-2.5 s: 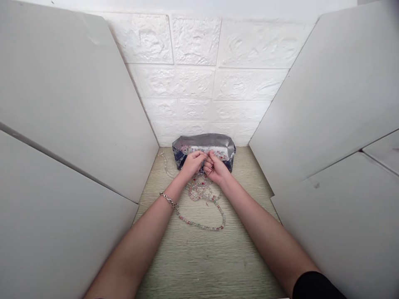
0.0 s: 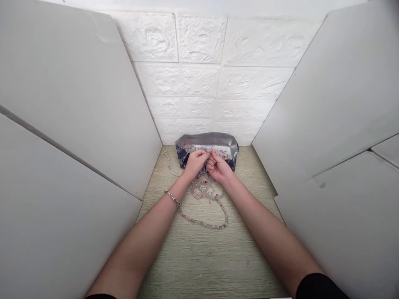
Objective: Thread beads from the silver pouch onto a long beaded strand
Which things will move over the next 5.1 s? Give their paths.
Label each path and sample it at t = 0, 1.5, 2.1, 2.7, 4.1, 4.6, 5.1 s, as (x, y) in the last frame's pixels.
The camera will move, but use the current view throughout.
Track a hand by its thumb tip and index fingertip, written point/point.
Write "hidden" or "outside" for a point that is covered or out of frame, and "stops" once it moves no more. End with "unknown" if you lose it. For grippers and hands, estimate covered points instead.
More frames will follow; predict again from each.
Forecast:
right hand: (212, 150)/(214, 155) (209, 151)/(212, 156) (210, 149)/(214, 154) (207, 152)/(206, 153) (252, 109)/(245, 125) (210, 134)/(209, 141) (208, 142)/(210, 148)

